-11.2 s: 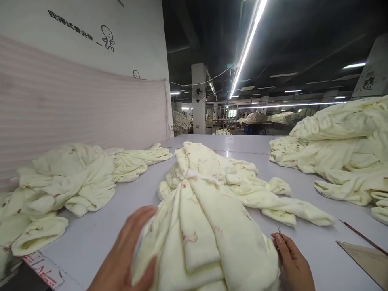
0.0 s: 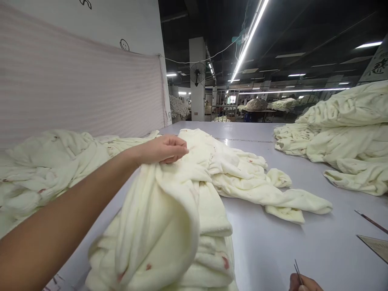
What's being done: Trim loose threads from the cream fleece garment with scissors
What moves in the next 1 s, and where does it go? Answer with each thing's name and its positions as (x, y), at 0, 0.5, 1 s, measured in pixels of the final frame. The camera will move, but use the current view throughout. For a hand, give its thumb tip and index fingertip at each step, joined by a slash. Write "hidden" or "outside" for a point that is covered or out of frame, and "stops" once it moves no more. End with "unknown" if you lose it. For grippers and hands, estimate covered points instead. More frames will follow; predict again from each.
cream fleece garment: (164, 218) (171, 204) (170, 206)
left hand: (191, 156)/(180, 166) (226, 235)/(218, 226) (214, 214)/(209, 212)

